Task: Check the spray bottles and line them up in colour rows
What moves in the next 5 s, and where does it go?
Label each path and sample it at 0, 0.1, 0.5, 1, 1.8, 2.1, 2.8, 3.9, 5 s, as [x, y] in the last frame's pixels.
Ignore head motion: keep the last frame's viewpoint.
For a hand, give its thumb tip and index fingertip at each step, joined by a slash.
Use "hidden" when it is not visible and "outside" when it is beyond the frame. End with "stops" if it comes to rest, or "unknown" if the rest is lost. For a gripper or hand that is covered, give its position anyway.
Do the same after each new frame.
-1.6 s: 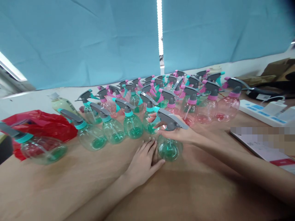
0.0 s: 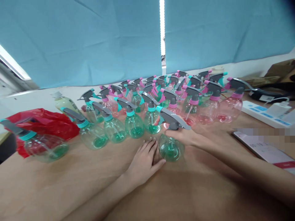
green spray bottle with grey and teal trigger: [171, 140] [171, 140] [170, 140] [170, 139] [170, 139] [171, 139] [170, 140] [61, 186] [68, 145]
green spray bottle with grey and teal trigger: [91, 131] [91, 131] [91, 131] [91, 131] [91, 131] [91, 131] [91, 131] [91, 131] [90, 138]
left hand: [165, 161]/[160, 144] [165, 161]/[160, 145] [165, 161]/[160, 147] [165, 161]/[161, 145] [165, 161]/[160, 146] [165, 161]/[160, 146] [164, 160]/[160, 142] [75, 190]/[58, 176] [70, 149]/[56, 140]
right hand: [166, 131]/[160, 127] [166, 132]/[156, 127] [163, 132]/[150, 117] [163, 132]/[150, 116] [165, 131]/[159, 127] [165, 131]/[163, 128] [164, 131]/[154, 118] [4, 210]/[33, 167] [74, 122]/[80, 115]

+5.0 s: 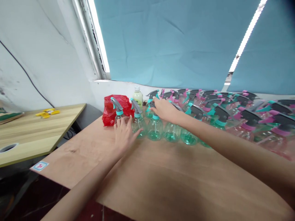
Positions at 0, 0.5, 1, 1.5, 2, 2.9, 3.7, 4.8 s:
green spray bottle with grey and teal trigger: [155, 124] [162, 145] [218, 166] [256, 171] [244, 158] [247, 151] [246, 151] [251, 157]
left hand: [141, 127]/[134, 117] [167, 160]/[154, 136] [234, 193]/[213, 154] [277, 201]/[248, 155] [231, 184]/[214, 150] [228, 181]/[212, 153] [229, 180]/[213, 156] [227, 180]/[213, 155]
right hand: [152, 108]/[154, 104] [159, 127]/[161, 122] [251, 181]/[231, 140] [267, 155]/[257, 145] [240, 138]/[238, 136] [245, 130]/[243, 132] [243, 135]/[236, 124] [252, 144]/[255, 141]

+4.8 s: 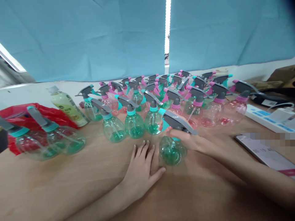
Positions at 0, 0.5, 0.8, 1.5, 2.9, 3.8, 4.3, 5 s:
right hand: [166, 133]/[167, 130] [167, 132]/[171, 131] [166, 133]/[156, 124] [166, 133]/[156, 124] [169, 133]/[167, 130] [168, 132]/[158, 124] [170, 132]/[176, 131] [169, 133]/[171, 132]

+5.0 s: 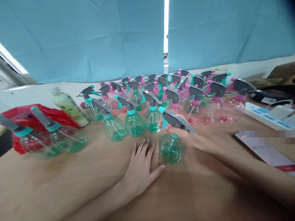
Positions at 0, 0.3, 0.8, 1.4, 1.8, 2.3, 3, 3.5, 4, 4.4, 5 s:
green spray bottle with grey and teal trigger: [173, 141] [172, 141] [172, 141] [172, 141] [172, 141] [173, 141] [174, 141] [173, 141] [173, 141] [168, 143] [99, 177]
left hand: [163, 166]/[155, 146] [163, 166]/[155, 146] [164, 166]/[155, 146] [163, 166]/[155, 146] [163, 166]/[155, 146] [164, 166]/[155, 146] [163, 166]/[155, 146] [163, 165]/[155, 146] [163, 165]/[155, 145] [164, 167]/[156, 144] [115, 181]/[98, 159]
right hand: [168, 131]/[170, 130] [168, 131]/[165, 129] [167, 131]/[158, 123] [167, 130]/[159, 123] [167, 131]/[157, 123] [168, 131]/[174, 130] [169, 131]/[168, 129] [167, 131]/[162, 127] [168, 132]/[166, 126] [159, 131]/[156, 125] [61, 178]/[73, 159]

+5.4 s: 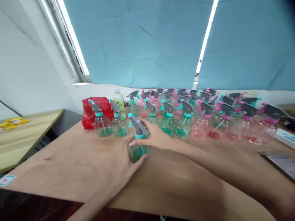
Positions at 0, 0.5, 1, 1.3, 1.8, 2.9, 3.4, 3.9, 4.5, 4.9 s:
green spray bottle with grey and teal trigger: [139, 144] [135, 128] [134, 123] [135, 119] stops
green spray bottle with grey and teal trigger: [153, 119] [153, 119] [153, 119] [152, 122] [152, 126] [218, 153] [215, 148] [213, 141] [210, 141] [208, 141]
left hand: [143, 153]/[133, 136] [138, 135]/[128, 125] [138, 129]/[127, 121] [139, 127]/[127, 118] [143, 137]/[134, 126] [239, 180]/[219, 139] [229, 169]/[208, 135] [204, 167]/[195, 142] stops
right hand: [132, 145]/[133, 122] [142, 102]/[147, 102] [143, 104]/[149, 96] [147, 104]/[150, 102] [146, 109]/[148, 104] [229, 148]/[217, 128] [219, 128]/[215, 123] [213, 123]/[221, 126] [207, 124]/[208, 126] [206, 125]/[203, 122]

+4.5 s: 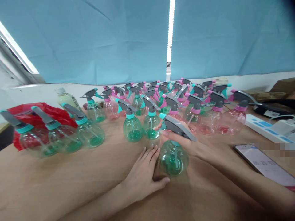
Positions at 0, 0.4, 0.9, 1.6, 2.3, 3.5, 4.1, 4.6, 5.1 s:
right hand: [162, 132]/[164, 134] [162, 134]/[159, 130] [163, 135]/[161, 130] [164, 136]/[165, 134] unknown

